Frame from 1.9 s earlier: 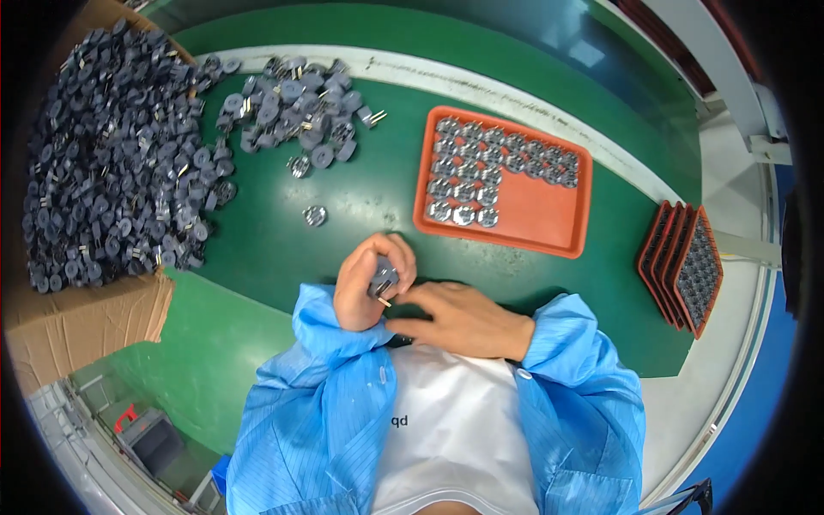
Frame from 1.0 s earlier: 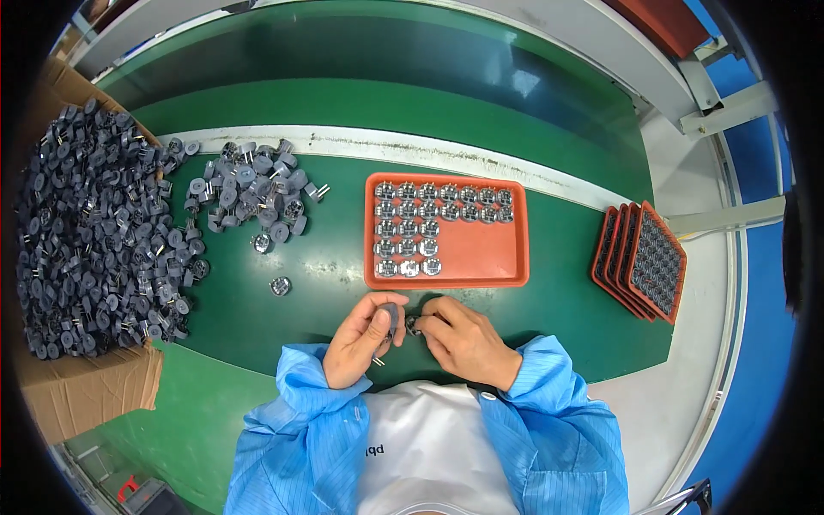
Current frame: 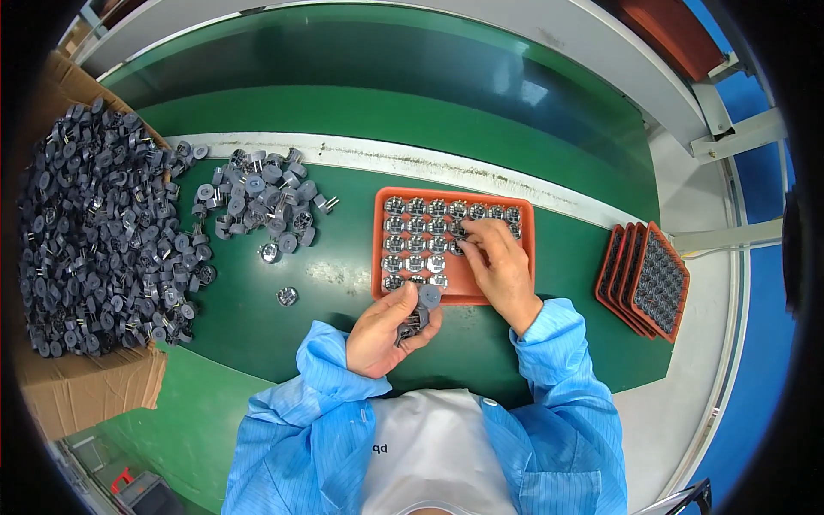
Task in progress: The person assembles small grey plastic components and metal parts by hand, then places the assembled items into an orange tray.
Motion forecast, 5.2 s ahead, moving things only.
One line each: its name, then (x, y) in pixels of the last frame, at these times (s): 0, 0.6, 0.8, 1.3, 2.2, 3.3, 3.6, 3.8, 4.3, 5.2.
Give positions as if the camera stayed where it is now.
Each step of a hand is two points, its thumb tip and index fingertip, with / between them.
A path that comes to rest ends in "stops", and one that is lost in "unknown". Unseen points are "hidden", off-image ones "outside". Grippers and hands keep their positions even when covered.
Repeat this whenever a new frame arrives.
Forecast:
grey round plug: (429, 296) (444, 310) (441, 315) (451, 315) (456, 265) stops
grey round plug: hidden hidden hidden hidden (429, 307) (458, 283) stops
grey round plug: hidden hidden hidden hidden hidden (434, 326) (492, 267) (484, 263) (482, 247) (478, 249)
grey round plug: (268, 252) (268, 252) (268, 252) (268, 252) (268, 252) (268, 252) (268, 252) (268, 252) (264, 251) (430, 289)
left hand: (403, 281)/(437, 293) (445, 333)/(431, 315) (447, 333)/(436, 299) (438, 318)/(444, 310) (436, 319)/(439, 294) (441, 340)/(431, 316) (359, 313)/(320, 285) (319, 300)/(276, 268) (298, 258)/(259, 241) (443, 338)/(449, 311)
right hand: (463, 242)/(464, 229) (445, 326)/(443, 303) (446, 322)/(441, 305) (452, 327)/(466, 298) (459, 293)/(465, 279) (439, 327)/(446, 317) (501, 265)/(502, 260) (497, 260)/(498, 256) (490, 244)/(492, 240) (436, 333)/(440, 321)

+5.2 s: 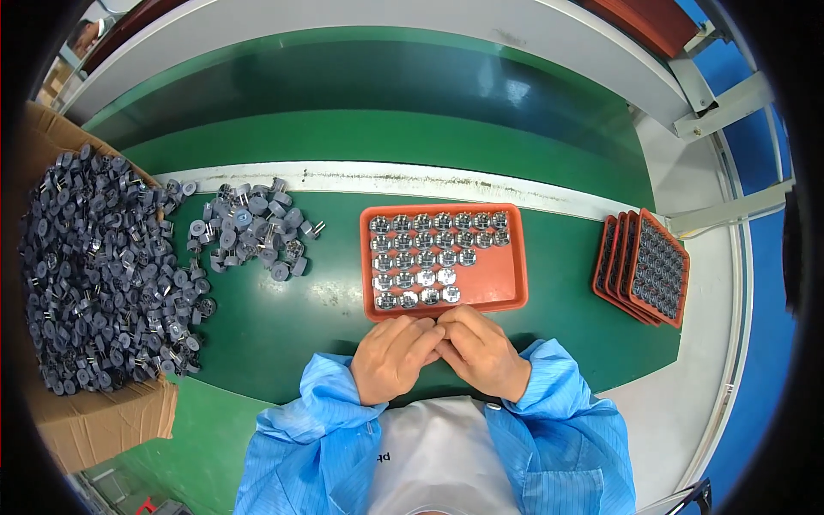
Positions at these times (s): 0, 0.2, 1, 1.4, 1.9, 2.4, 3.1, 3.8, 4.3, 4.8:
grey round plug: hidden (378, 352) (415, 348) (473, 299) (461, 301) stops
grey round plug: (420, 304) (463, 308) (461, 280) stops
handful of grey plugs: hidden hidden hidden hidden (243, 234) (249, 234) (197, 247) (322, 327) (399, 366) (416, 362)
grey round plug: hidden hidden hidden hidden hidden hidden hidden hidden (436, 361) (455, 346)
left hand: (440, 350)/(441, 324) (417, 355)/(397, 335) (425, 360)/(422, 330) (398, 346)/(395, 316) (286, 245)/(251, 214) (297, 244)/(276, 228) (194, 240)/(191, 240) (285, 264)/(290, 273) (409, 369)/(404, 362) (443, 362)/(443, 332)
right hand: (432, 345)/(435, 334) (470, 305)/(476, 299) (434, 357)/(428, 341) (483, 302)/(479, 293) (492, 282)/(500, 267) (524, 248)/(525, 228) (523, 275)/(518, 252) (413, 355)/(412, 317) (447, 365)/(448, 354) (446, 352)/(452, 337)

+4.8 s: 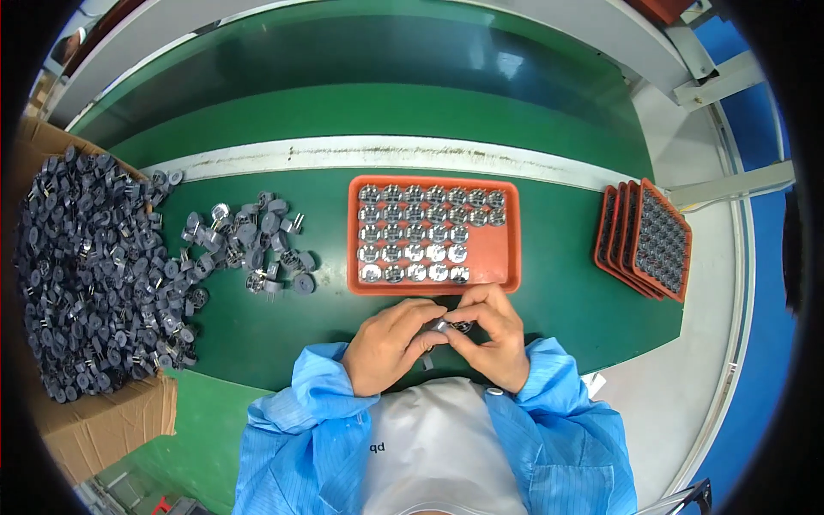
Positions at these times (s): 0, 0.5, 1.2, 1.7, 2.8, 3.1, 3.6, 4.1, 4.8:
grey round plug: (453, 323) (482, 247) (478, 234) stops
grey round plug: (435, 327) (424, 293) (451, 308) (481, 252) stops
grey round plug: hidden hidden hidden hidden hidden hidden (455, 326) (485, 292) (498, 234)
left hand: (441, 340)/(440, 308) (409, 294)/(423, 273) (439, 345)/(427, 301) (401, 358)/(412, 324) (423, 355)/(429, 331) (425, 354)/(436, 320) (423, 352)/(421, 311) (420, 349)/(414, 311) (418, 341)/(412, 316)
right hand: (445, 330)/(450, 313) (485, 243)/(486, 238) (457, 304)/(460, 295) (489, 258)/(495, 250) (493, 275)/(497, 270) (487, 268)/(491, 260) (486, 272)/(497, 250) (495, 288)/(491, 284) (436, 329)/(435, 313)

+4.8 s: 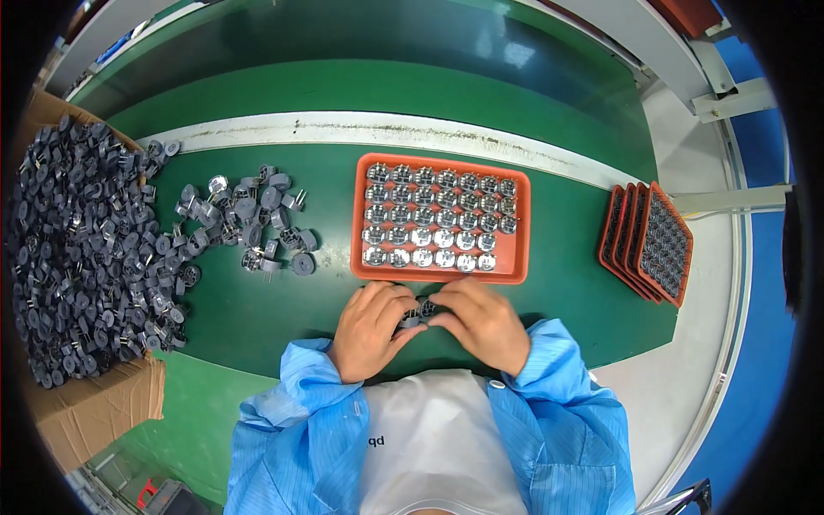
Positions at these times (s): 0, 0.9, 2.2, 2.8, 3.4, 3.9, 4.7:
orange tray of arranged plugs: (440, 219) (440, 219) (440, 219) (441, 219) (646, 225) (660, 239) (663, 237)
stack of filled orange trays: (648, 242) (648, 242) (648, 242) (648, 242) (648, 242) (648, 242) (628, 248)
grey round plug: (427, 309) (505, 243) (505, 243) hidden hidden hidden hidden
grey round plug: hidden (423, 322) (503, 263) hidden hidden hidden hidden
left hand: (418, 329)/(415, 303) (411, 335)/(413, 320) (346, 244)/(341, 212) (347, 231)/(344, 206) (594, 205)/(597, 172) (636, 230)/(631, 203) (638, 202)/(602, 188)
right hand: (438, 318)/(439, 301) (457, 310)/(463, 294) (510, 263)/(513, 256) (510, 235)/(515, 235) (679, 257)/(677, 253) (681, 263)/(678, 264) (690, 267)/(680, 248)

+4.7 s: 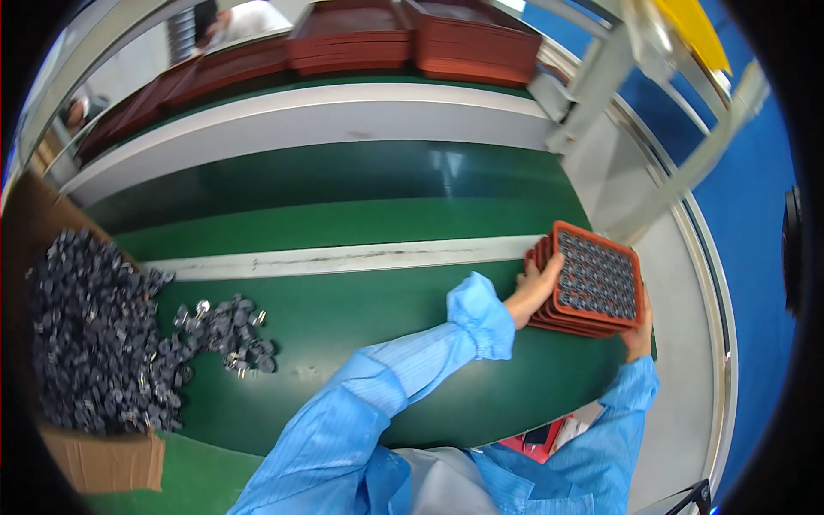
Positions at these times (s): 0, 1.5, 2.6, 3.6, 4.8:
orange tray of arranged plugs: (597, 274) (261, 186) (140, 172) stops
stack of filled orange trays: (577, 299) (266, 201) (138, 192) stops
orange plastic tray: hidden (109, 127) (107, 125) (115, 124) (185, 89)
orange plastic tray: hidden (150, 100) (150, 100) (150, 100) (176, 123)
orange plastic tray: hidden (268, 71) (250, 67) (179, 90) (197, 115)
left hand: (557, 255)/(529, 257) (198, 221)/(189, 222) (113, 162)/(115, 133) (123, 121)/(117, 125) (137, 103)/(139, 121)
right hand: (644, 285)/(628, 274) (338, 146)/(327, 153) (211, 95)/(207, 85) (149, 102)/(153, 105) (187, 120)/(196, 110)

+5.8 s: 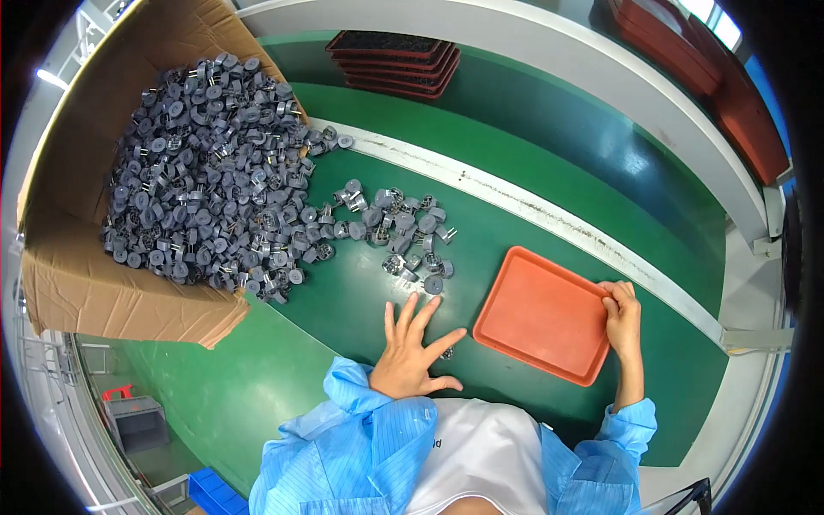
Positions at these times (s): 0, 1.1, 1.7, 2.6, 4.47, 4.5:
handful of grey plugs: (422, 270) (414, 274) (421, 255) (420, 273) (528, 342) (528, 342)
left hand: (461, 382)/(462, 332) (443, 298)/(425, 257) (443, 290)/(443, 261) (428, 280)/(425, 259) (493, 318)/(502, 301) (495, 319)/(504, 303)
right hand: (607, 301)/(601, 288) (450, 283)/(441, 259) (486, 298)/(493, 288) (476, 291)/(483, 263) (536, 305)/(533, 289) (534, 299)/(530, 283)

